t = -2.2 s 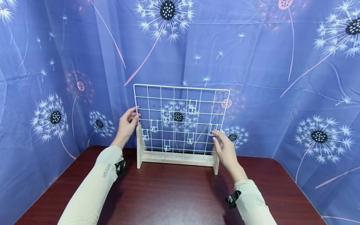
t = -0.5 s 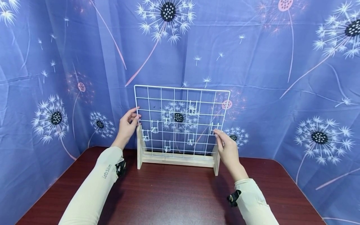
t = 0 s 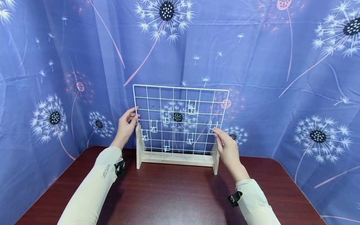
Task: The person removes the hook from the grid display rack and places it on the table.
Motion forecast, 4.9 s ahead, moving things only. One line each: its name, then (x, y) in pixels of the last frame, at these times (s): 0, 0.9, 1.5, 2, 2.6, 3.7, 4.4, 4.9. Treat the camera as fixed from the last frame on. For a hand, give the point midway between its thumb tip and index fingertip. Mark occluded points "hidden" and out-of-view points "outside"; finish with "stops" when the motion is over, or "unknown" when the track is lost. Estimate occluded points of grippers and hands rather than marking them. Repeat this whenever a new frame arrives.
white metal hook: (213, 128) (212, 137) (210, 146) (211, 154) (209, 163) (208, 173) (207, 175) (206, 177)
right hand: (216, 133) (215, 143) (214, 152) (215, 161) (214, 169) (211, 177) (211, 179) (210, 182)

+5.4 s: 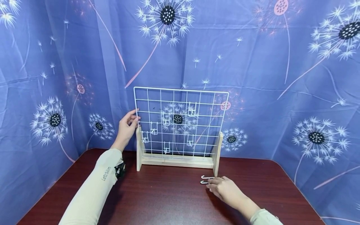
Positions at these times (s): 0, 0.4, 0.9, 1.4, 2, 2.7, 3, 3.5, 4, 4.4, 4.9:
right hand: (210, 188) (209, 191) (208, 191) (207, 182) (205, 173) (200, 160) (196, 152) (194, 147) (192, 146) stops

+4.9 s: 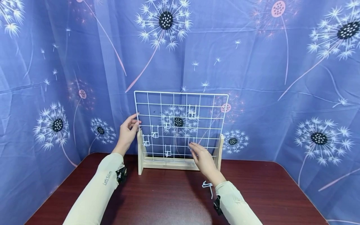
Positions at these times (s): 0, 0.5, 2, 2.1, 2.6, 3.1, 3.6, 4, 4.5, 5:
white metal hook: (191, 143) (191, 143) (191, 141) (191, 141) (193, 144) (194, 148) (194, 152) (194, 154) (193, 160) (192, 165)
right hand: (192, 147) (191, 147) (192, 147) (192, 147) (194, 150) (195, 154) (196, 158) (196, 161) (195, 167) (195, 172)

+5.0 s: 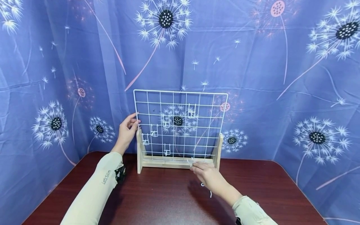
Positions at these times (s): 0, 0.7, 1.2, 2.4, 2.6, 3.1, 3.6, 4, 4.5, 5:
white metal hook: (191, 164) (190, 171) (188, 175) (186, 178) (186, 179) (185, 181) (184, 182) stops
right hand: (194, 171) (193, 179) (191, 182) (189, 186) (188, 187) (187, 188) (186, 191) stops

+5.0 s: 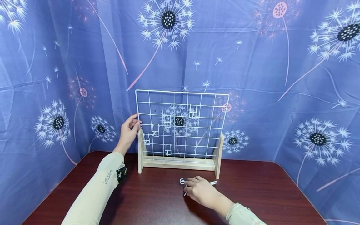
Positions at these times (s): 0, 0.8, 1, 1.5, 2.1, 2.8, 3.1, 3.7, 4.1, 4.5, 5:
right hand: (187, 192) (189, 166) (191, 160) (194, 150) (197, 138) (196, 121) (195, 117) (194, 116) (193, 115) stops

